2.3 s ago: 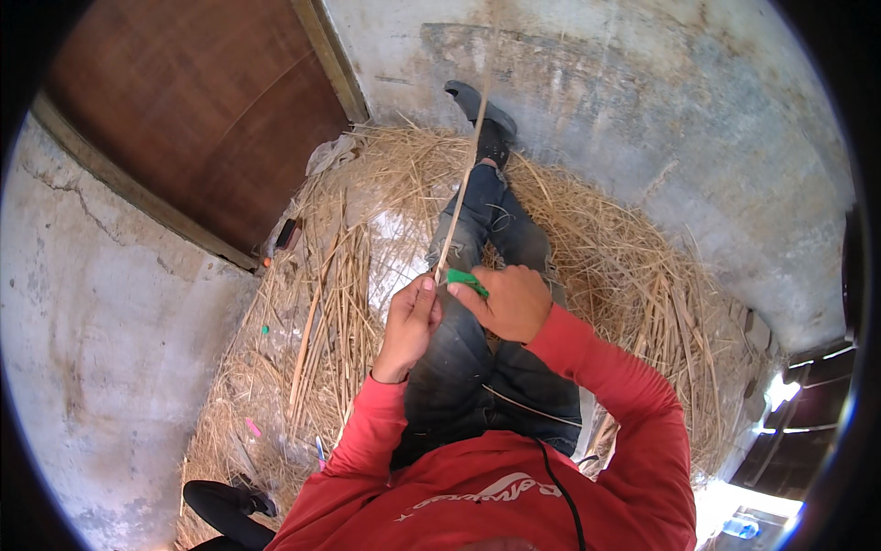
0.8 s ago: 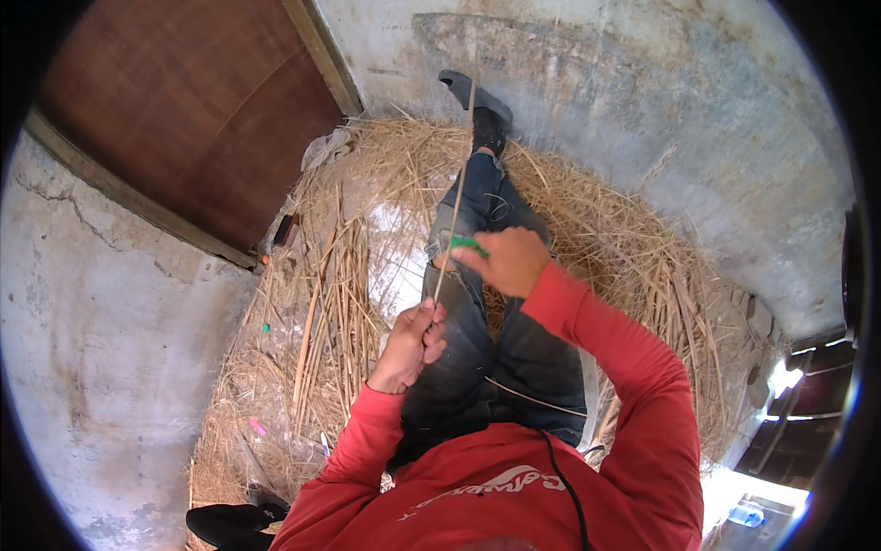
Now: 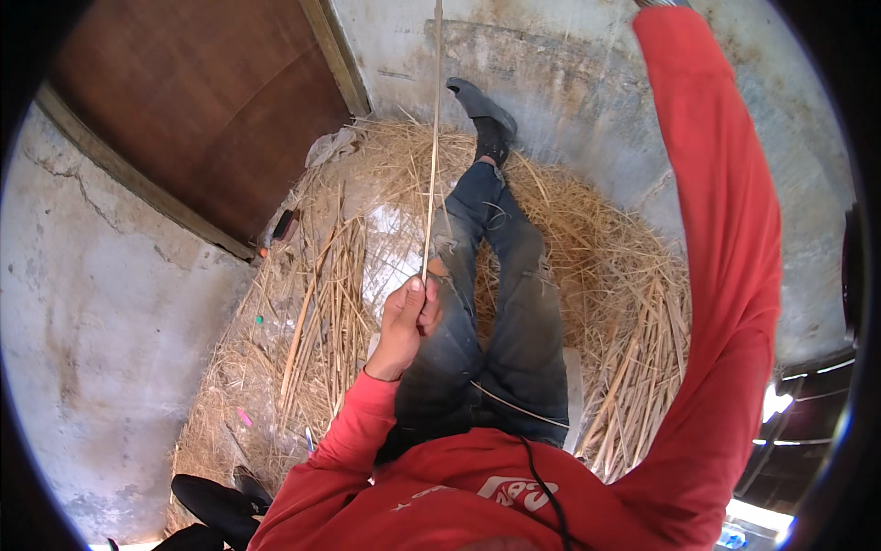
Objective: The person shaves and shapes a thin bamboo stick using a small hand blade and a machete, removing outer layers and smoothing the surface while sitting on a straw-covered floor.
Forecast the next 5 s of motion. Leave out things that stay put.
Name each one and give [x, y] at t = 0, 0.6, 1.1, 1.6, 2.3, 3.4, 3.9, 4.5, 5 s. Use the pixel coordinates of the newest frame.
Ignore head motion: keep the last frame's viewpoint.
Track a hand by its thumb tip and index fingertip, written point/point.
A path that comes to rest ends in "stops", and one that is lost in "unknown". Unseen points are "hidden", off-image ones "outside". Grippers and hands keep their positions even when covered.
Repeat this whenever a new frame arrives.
thin bamboo stick: [434, 172] [408, 173] [431, 181] [442, 192] [443, 191] [430, 212] [452, 212] [512, 176] [506, 190]
green utility knife: [463, 245] [456, 241] [443, 236] [456, 221] [470, 176] [426, 171] [495, 134] [584, 90] [545, 144]
left hand: [416, 281]/[431, 301] [396, 256]/[413, 235] [404, 270]/[423, 248] [403, 319]/[420, 293] [400, 325]/[417, 299] [384, 341]/[406, 319] [390, 340]/[410, 320] [409, 340]/[432, 320] [469, 341]/[475, 313]
right hand: outside [448, 258]/[476, 239] [435, 250]/[469, 234] [450, 236]/[486, 219] [460, 192]/[495, 191] [428, 188]/[470, 164] [482, 142]/[522, 162] [565, 96]/[555, 124] [515, 139]/[522, 156]

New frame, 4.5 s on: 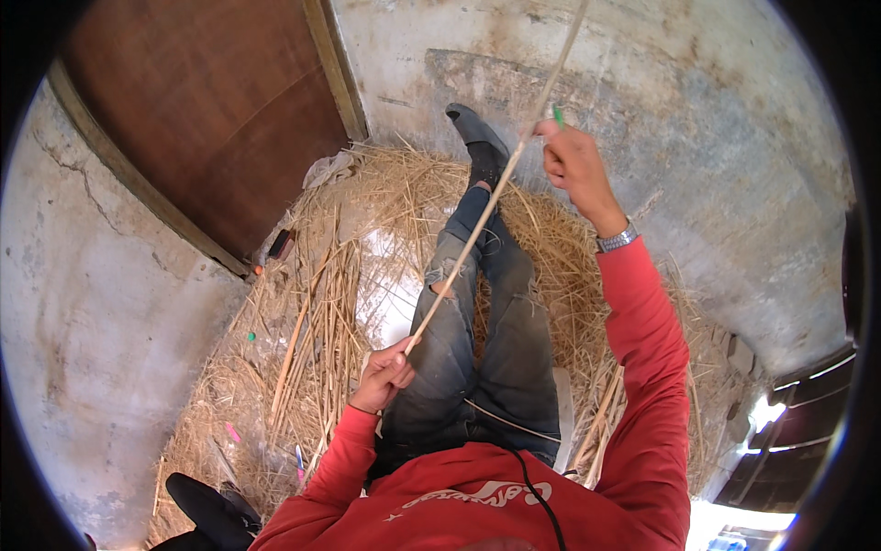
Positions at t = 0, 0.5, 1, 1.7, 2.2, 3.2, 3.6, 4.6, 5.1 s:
thin bamboo stick: [493, 200] [489, 210] [410, 257] [378, 220] [342, 187] [382, 208] [492, 174] [484, 196] [487, 221]
green utility knife: [557, 117] [523, 166] [628, 320] [603, 292] [431, 318] [556, 269] [568, 135] [514, 168] [539, 175]
left hand: [399, 356]/[419, 337] [456, 353]/[461, 328] [419, 332]/[438, 315] [398, 277]/[396, 253] [384, 262]/[386, 246] [461, 260]/[446, 241] [478, 191]/[468, 208] [473, 207]/[486, 218] [483, 237]/[487, 217]
right hand: [541, 123]/[532, 149] [497, 163]/[503, 179] [613, 316]/[610, 317] [571, 285]/[569, 285] [419, 328]/[430, 324] [541, 281]/[531, 281] [570, 108]/[550, 133] [491, 172]/[493, 182] [515, 177]/[521, 192]

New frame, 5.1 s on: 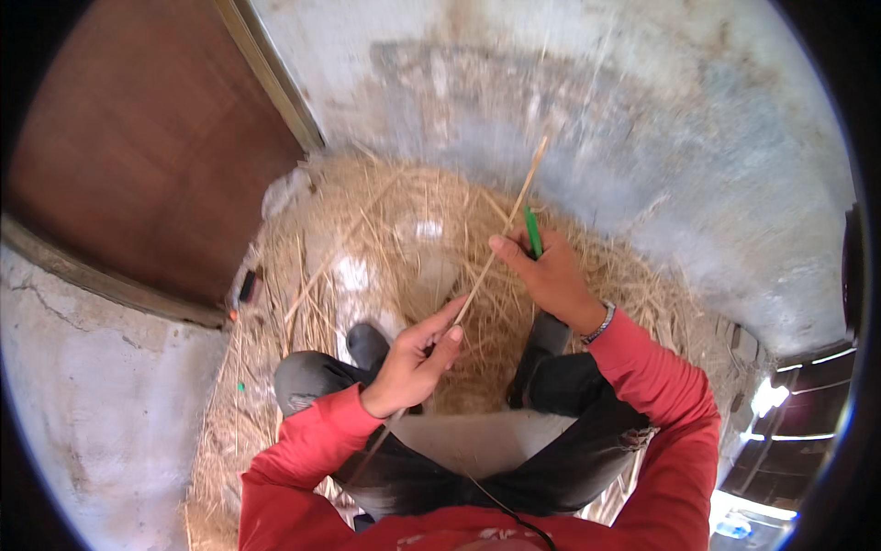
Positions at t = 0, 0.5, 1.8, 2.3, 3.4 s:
thin bamboo stick: [465, 307] [423, 300] [444, 283] [449, 316] [491, 275]
green utility knife: [533, 233] [455, 267] [545, 227] [525, 217] [573, 205]
left hand: [462, 334]/[466, 297] [437, 290]/[439, 258] [436, 315]/[450, 282] [446, 315]/[469, 290] [455, 346]/[460, 311]
right hand: [499, 241]/[508, 254] [446, 279]/[476, 285] [535, 232]/[545, 246] [494, 233]/[501, 242] [563, 208]/[569, 228]

